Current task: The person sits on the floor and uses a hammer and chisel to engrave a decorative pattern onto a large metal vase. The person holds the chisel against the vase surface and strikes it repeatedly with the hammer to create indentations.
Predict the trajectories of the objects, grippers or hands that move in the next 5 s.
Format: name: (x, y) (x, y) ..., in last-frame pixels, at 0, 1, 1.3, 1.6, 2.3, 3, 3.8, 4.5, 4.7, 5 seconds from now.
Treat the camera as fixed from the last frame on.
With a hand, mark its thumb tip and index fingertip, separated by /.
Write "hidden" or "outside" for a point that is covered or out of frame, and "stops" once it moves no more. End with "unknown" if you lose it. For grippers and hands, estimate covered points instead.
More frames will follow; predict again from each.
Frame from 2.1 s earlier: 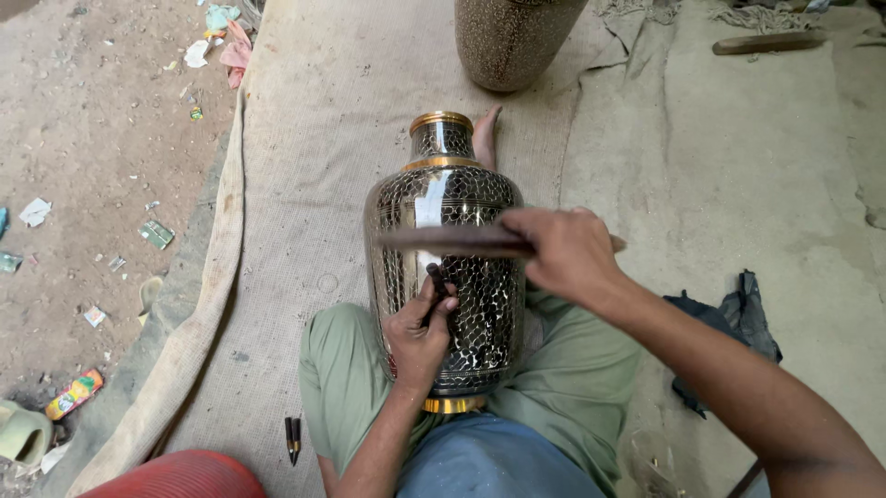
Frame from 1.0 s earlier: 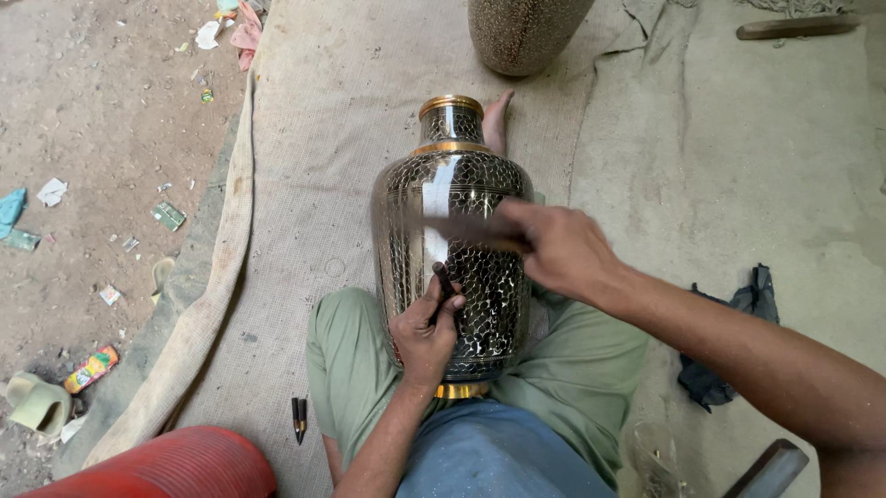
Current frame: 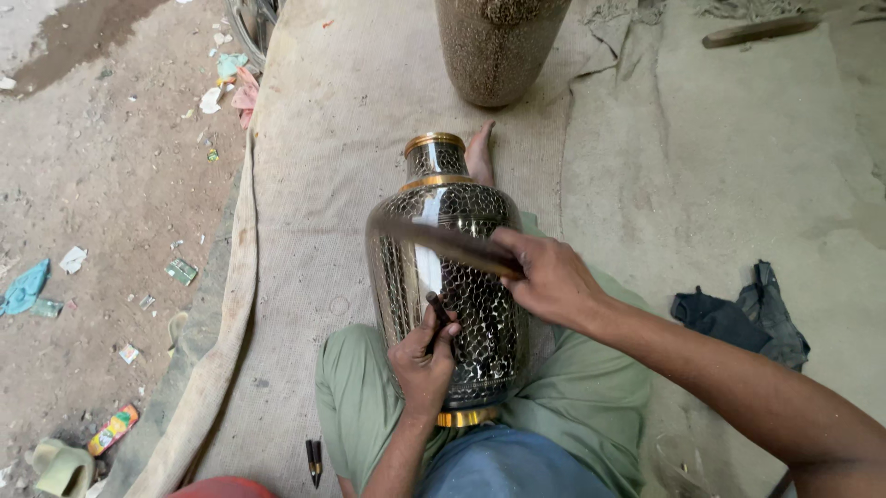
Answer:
dark wooden mallet stick: (473, 253) (520, 251) (559, 318) (519, 304) (502, 294) (516, 289) (538, 278) (539, 262) (547, 250) (582, 294)
small metal chisel: (439, 310) (402, 311) (441, 322) (460, 331) (457, 332) (459, 333) (463, 330) (463, 323) (465, 323) (407, 313)
left hand: (451, 323)/(445, 303) (424, 322)/(404, 289) (456, 342)/(445, 308) (460, 343)/(466, 316) (460, 342)/(463, 315) (461, 347)/(462, 314) (458, 347)/(466, 324) (454, 344)/(460, 312) (459, 342)/(466, 316) (430, 334)/(414, 301)
right hand: (513, 278)/(495, 255) (540, 294)/(543, 271) (536, 356)/(557, 325) (553, 328)/(547, 294) (530, 308)/(519, 285) (544, 317)/(527, 292) (555, 325)/(546, 313) (550, 311)/(544, 287) (546, 314)/(539, 289) (565, 337)/(574, 316)

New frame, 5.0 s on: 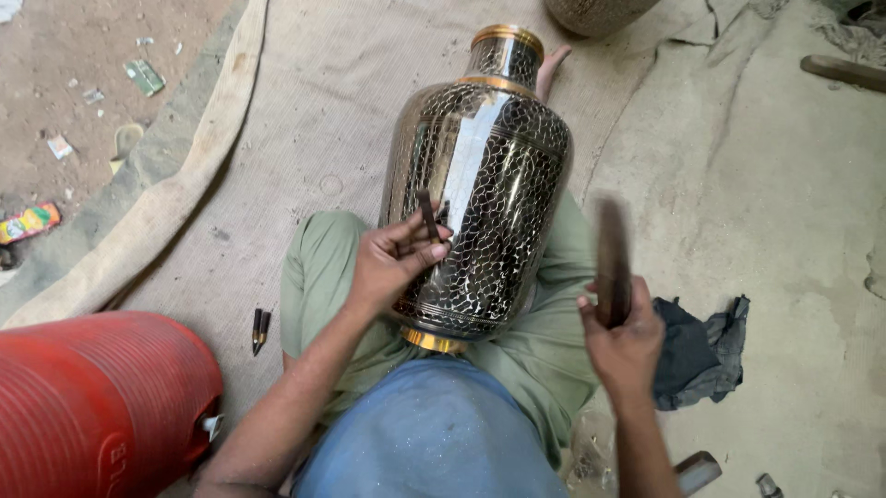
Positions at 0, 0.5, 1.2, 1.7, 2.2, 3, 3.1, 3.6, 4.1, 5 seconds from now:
dark wooden mallet stick: (612, 267) (540, 297) (615, 318) (588, 323) (592, 330) (566, 319) (606, 327) (573, 294) (550, 284) (607, 270)
small metal chisel: (429, 219) (501, 284) (499, 281) (502, 283) (502, 284) (504, 283) (505, 282) (502, 279) (470, 238) (497, 262)
left hand: (445, 250)/(441, 208) (472, 292)/(512, 279) (476, 298)/(512, 277) (478, 302)/(516, 278) (478, 303)/(516, 282) (478, 301)/(514, 280) (479, 301)/(514, 279) (482, 295)/(513, 276) (468, 263)/(479, 224) (473, 275)/(505, 257)
right hand: (575, 302)/(593, 285) (536, 336)/(561, 312) (556, 338)/(577, 321) (553, 345)/(573, 331) (551, 347)/(574, 330) (557, 346)/(572, 334) (559, 344)/(574, 333) (559, 323)/(581, 305) (543, 328)/(566, 307) (568, 310)/(582, 287)

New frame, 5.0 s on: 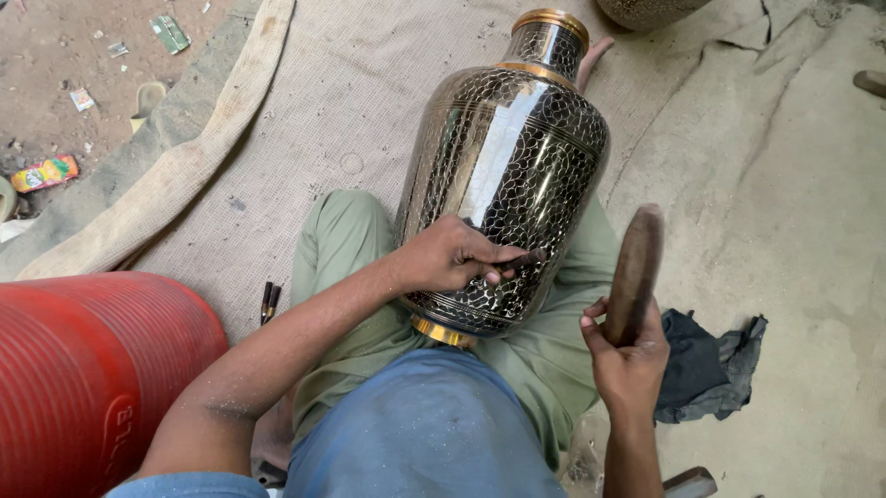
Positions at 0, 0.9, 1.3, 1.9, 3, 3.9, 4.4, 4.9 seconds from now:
dark wooden mallet stick: (633, 279) (651, 261) (632, 269) (634, 256) (715, 273) (578, 256) (623, 219) (560, 233)
small metal chisel: (519, 260) (525, 256) (524, 257) (524, 256) (526, 251) (521, 230) stops
left hand: (493, 272)/(528, 256) (492, 260)/(534, 248) (494, 262)/(537, 250) (499, 270)/(533, 251) (496, 262)/(537, 247) (503, 252)/(529, 224) (500, 246)/(529, 221) (507, 246)/(533, 222)
right hand: (587, 317)/(605, 295) (582, 298)/(606, 275) (580, 302)/(602, 281) (587, 284)/(606, 263) (588, 288)/(620, 265) (584, 291)/(604, 264) (595, 267)/(604, 249) (588, 272)/(597, 246)

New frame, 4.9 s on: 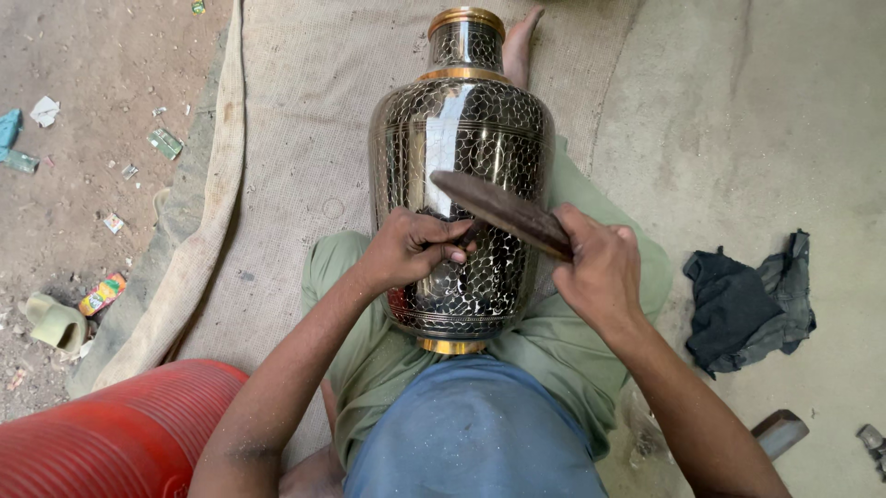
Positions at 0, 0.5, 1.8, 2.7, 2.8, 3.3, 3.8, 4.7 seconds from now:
dark wooden mallet stick: (518, 220) (515, 209) (594, 184) (603, 159) (528, 210) (569, 193) (561, 223) (566, 231)
small metal chisel: (471, 232) (468, 228) (474, 224) (473, 220) (472, 225) (477, 219) (474, 222) (357, 161)
left hand: (467, 249)/(483, 219) (465, 246)/(480, 214) (462, 243)/(481, 217) (463, 243)/(480, 208) (464, 241)/(482, 206) (462, 240)/(483, 209) (468, 239)/(486, 211) (361, 127)/(354, 101)
right hand: (558, 250)/(556, 222) (547, 230)/(542, 201) (554, 245)/(560, 218) (550, 229)/(555, 207) (549, 233)/(551, 220) (554, 230)/(567, 202) (584, 267)/(583, 232) (524, 232)/(521, 233)

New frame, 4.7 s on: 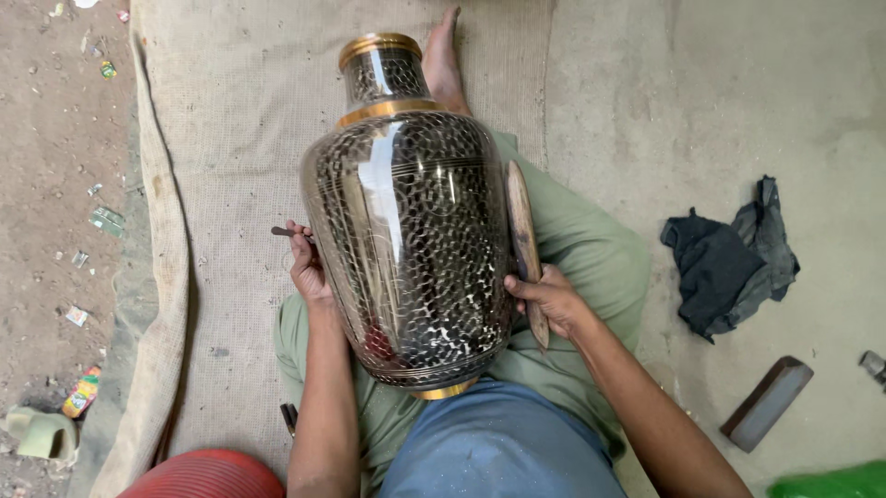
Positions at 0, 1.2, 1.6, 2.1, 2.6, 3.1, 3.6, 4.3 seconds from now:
dark wooden mallet stick: (527, 255) (516, 238) (489, 225) (504, 242) (472, 199) (474, 237) (469, 219) (502, 225)
small metal chisel: (291, 232) (417, 278) (416, 282) (417, 273) (417, 272) (422, 273) (420, 269) (401, 281)
left hand: (284, 198)/(271, 169) (435, 288)/(421, 261) (434, 290)/(412, 257) (431, 287)/(422, 261) (422, 291)/(417, 259) (423, 289)/(423, 261) (417, 291)/(418, 253) (414, 299)/(392, 265)
right hand: (483, 267)/(482, 263) (559, 253)/(542, 225) (572, 243)/(522, 212) (556, 250)/(512, 214) (526, 248)/(502, 216) (512, 240)/(486, 212) (508, 240)/(494, 207) (548, 233)/(520, 214)

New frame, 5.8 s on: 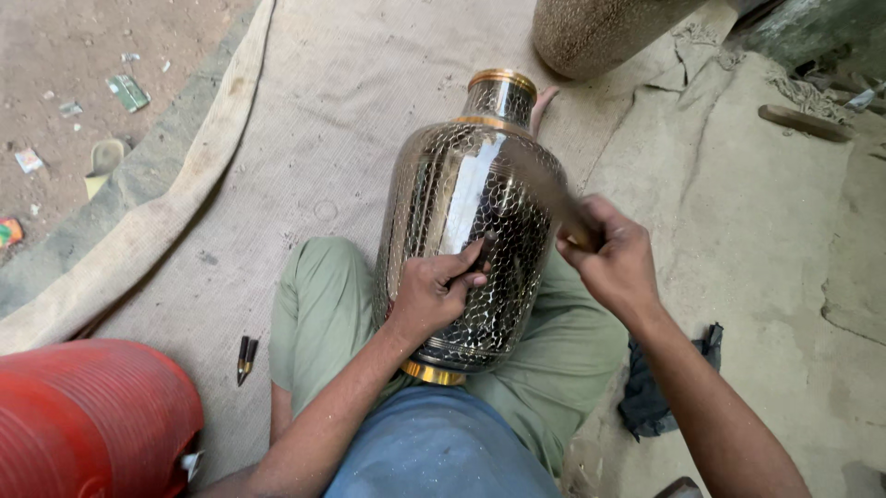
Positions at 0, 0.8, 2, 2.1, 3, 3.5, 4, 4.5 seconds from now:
dark wooden mallet stick: (556, 201) (591, 167) (611, 171) (529, 236) (531, 220) (528, 244) (549, 204) (554, 187)
small metal chisel: (482, 253) (484, 254) (465, 261) stops
left hand: (478, 274)/(489, 242) (477, 275)/(488, 240) (459, 282)/(464, 242) stops
right hand: (562, 245)/(562, 224) (553, 240)/(558, 208) (564, 242)/(567, 209) (561, 244)/(548, 218) (568, 255)/(554, 235) (564, 259)/(553, 242) (554, 248)/(545, 230) (546, 251)/(545, 218)

